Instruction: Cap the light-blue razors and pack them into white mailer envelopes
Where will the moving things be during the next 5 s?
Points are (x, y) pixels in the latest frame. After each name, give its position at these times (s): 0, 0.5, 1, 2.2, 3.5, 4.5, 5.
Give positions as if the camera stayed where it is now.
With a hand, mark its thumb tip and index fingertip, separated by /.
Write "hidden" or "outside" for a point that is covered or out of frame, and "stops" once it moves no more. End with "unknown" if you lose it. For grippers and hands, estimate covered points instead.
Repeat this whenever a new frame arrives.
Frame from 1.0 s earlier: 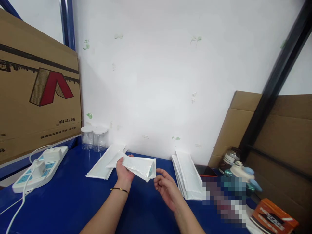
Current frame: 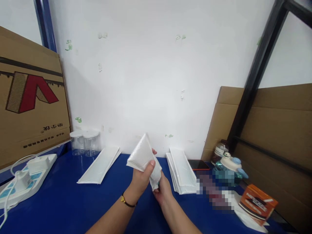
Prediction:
white bubble mailer envelope: (145, 160) (107, 166) (118, 168) (120, 165) (140, 160) (143, 163) (144, 154)
bunch of light-blue razors: hidden (149, 179) (141, 194) (144, 191) stops
bunch of light-blue razors: hidden hidden hidden hidden (165, 153) (153, 169) (153, 167)
left hand: (153, 161)/(151, 152) (104, 158)/(108, 154) (106, 158)/(111, 154) (119, 157)/(122, 154) (138, 160)/(136, 161) (129, 173)/(125, 171) (130, 154)/(129, 157)
right hand: (158, 166)/(155, 172) (160, 166)/(161, 175) (151, 173)/(153, 177) (139, 185)/(135, 182) (169, 163)/(167, 165) (161, 176)/(161, 179) (160, 175)/(162, 180)

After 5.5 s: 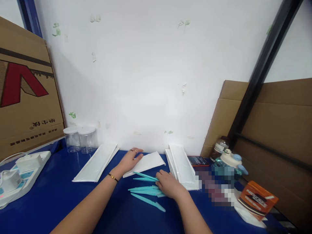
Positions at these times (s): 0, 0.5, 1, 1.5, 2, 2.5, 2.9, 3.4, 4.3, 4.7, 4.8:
white bubble mailer envelope: (145, 163) (145, 162) (127, 163) (117, 165) (114, 166) stops
bunch of light-blue razors: (147, 194) (142, 194) (141, 189) (141, 187) (145, 191) stops
bunch of light-blue razors: (147, 177) (144, 184) hidden hidden hidden hidden hidden hidden hidden hidden hidden
light-blue razor: hidden hidden hidden hidden hidden (144, 180) (148, 179) (147, 174) hidden hidden hidden
light-blue razor: hidden hidden hidden hidden hidden hidden hidden (145, 181) (144, 171) hidden hidden
left hand: (142, 158)/(142, 153) (142, 172)/(140, 160) (128, 168)/(119, 155) (126, 164)/(125, 157) (143, 173)/(144, 173) (141, 168)/(143, 170) (144, 179)/(143, 177) (142, 171)/(142, 173) (140, 172)/(142, 172) (145, 181)/(145, 180) (144, 180)/(144, 181)
right hand: (158, 182)/(157, 182) (150, 206)/(151, 183) (149, 198)/(148, 183) (150, 185)/(148, 182) (153, 175)/(151, 177) (158, 170)/(157, 169) (153, 179)/(154, 179) (156, 175)/(157, 176) (160, 175)/(160, 175) (162, 183)/(160, 184) (160, 184)/(159, 182)

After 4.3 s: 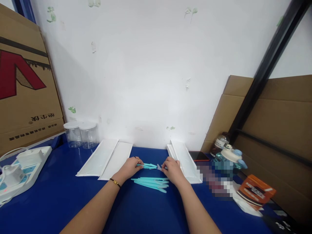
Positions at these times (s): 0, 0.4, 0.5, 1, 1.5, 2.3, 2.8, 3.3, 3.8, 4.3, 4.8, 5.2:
light-blue razor: (153, 179) (154, 178) (153, 176) (147, 166) hidden hidden hidden hidden hidden hidden hidden hidden
light-blue razor: hidden hidden hidden hidden (150, 179) (146, 167) hidden hidden hidden hidden hidden hidden
light-blue razor: hidden hidden hidden hidden hidden (151, 182) (147, 168) hidden hidden hidden hidden hidden
light-blue razor: hidden hidden hidden hidden hidden hidden hidden (153, 178) (150, 173) (147, 170) hidden hidden
light-blue razor: hidden hidden hidden hidden hidden hidden hidden (149, 189) (149, 189) (149, 189) (151, 185) (144, 172)
left hand: (143, 166)/(144, 166) (148, 175)/(148, 173) (147, 174)/(146, 175) (139, 165)/(138, 167) (145, 180)/(145, 179) (142, 169)/(143, 166) (141, 169)/(140, 170) (146, 176)/(145, 172) (147, 174)/(146, 173) (140, 171)/(141, 169) (144, 187)/(144, 184) (138, 171)/(138, 169)
right hand: (162, 169)/(162, 169) (164, 177)/(162, 178) (163, 177)/(162, 176) (165, 171)/(165, 171) (158, 181)/(158, 181) (165, 183)/(166, 182) (166, 174)/(165, 176) (166, 186)/(165, 185) (163, 174)/(162, 176) (163, 179)/(163, 179) (162, 188)/(161, 187) (165, 177)/(164, 177)

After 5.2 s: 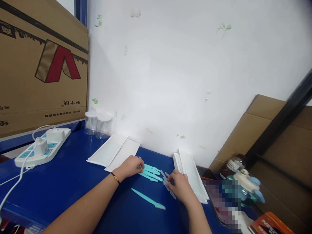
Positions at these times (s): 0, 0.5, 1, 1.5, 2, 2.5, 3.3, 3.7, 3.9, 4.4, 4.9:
light-blue razor: (148, 199) (152, 190) (148, 182) stops
left hand: (143, 171)/(143, 169) (145, 192)/(146, 189) (141, 180)/(142, 179) (144, 173)/(144, 174) (154, 185)/(155, 161) (152, 169)/(152, 160) (149, 159)/(148, 160) (148, 161)/(148, 162) stops
right hand: (168, 184)/(168, 184) (163, 194)/(161, 195) (172, 185)/(170, 187) (175, 176)/(171, 177) (171, 168)/(175, 156) (170, 171)/(167, 165) (170, 171)/(169, 172) (167, 167)/(165, 166) stops

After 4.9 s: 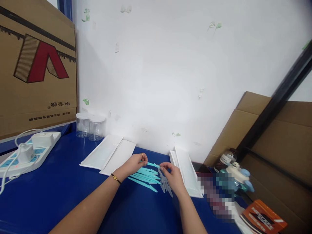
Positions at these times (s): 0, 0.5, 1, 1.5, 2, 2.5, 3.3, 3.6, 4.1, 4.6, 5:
light-blue razor: (152, 164) (151, 185) (145, 193) stops
light-blue razor: hidden hidden hidden hidden hidden (150, 180) (152, 178) (152, 179) (151, 186) (147, 185) (147, 185)
translucent razor cap: (159, 166) (159, 193) (156, 201) stops
translucent razor cap: hidden hidden (162, 180) (159, 179) (156, 184) hidden hidden hidden hidden hidden hidden
translucent razor cap: hidden hidden hidden hidden hidden (159, 188) (161, 180) (159, 181) (157, 189) hidden hidden
left hand: (146, 162)/(146, 163) (144, 181)/(146, 183) (141, 184)/(144, 182) (141, 176)/(142, 176) (144, 182)/(145, 183) (141, 181)/(143, 179) (140, 177)/(143, 180) (141, 176)/(143, 179) (143, 182)/(146, 186) (145, 175)/(146, 174) (145, 174)/(145, 174)
right hand: (162, 167)/(160, 166) (166, 170)/(163, 172) (166, 181)/(165, 182) (163, 181)/(160, 181) (158, 184)/(155, 184) (162, 189)/(164, 188) (165, 181)/(162, 181) (163, 183)/(159, 184) (161, 185)/(157, 185) (172, 181)/(170, 180) (170, 184)/(167, 184)

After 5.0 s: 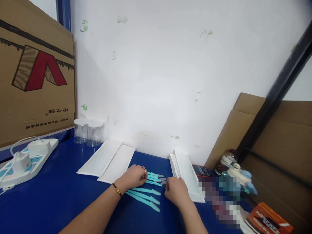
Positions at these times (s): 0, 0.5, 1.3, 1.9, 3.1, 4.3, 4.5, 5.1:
light-blue razor: (151, 177) (152, 169) (154, 176) (150, 190) hidden hidden hidden hidden
light-blue razor: hidden hidden hidden (153, 183) (151, 193) hidden hidden hidden
light-blue razor: hidden hidden hidden hidden (150, 179) (152, 172) (153, 175) (152, 190)
translucent razor cap: hidden (165, 171) (158, 177) hidden hidden hidden hidden hidden
translucent razor cap: hidden hidden hidden hidden (163, 180) (162, 173) (160, 174) hidden
left hand: (144, 180)/(145, 181) (149, 168)/(148, 174) (154, 177)/(153, 185) (146, 183)/(147, 182) (146, 181)/(148, 178) (152, 172)/(150, 180) (152, 175)/(150, 184) (151, 188)/(151, 185)
right hand: (171, 190)/(168, 190) (169, 172)/(165, 171) (163, 176)/(158, 176) (167, 184)/(165, 186) (168, 180)/(164, 179) (166, 173)/(164, 174) (165, 174)/(163, 175) (176, 178)/(171, 178)

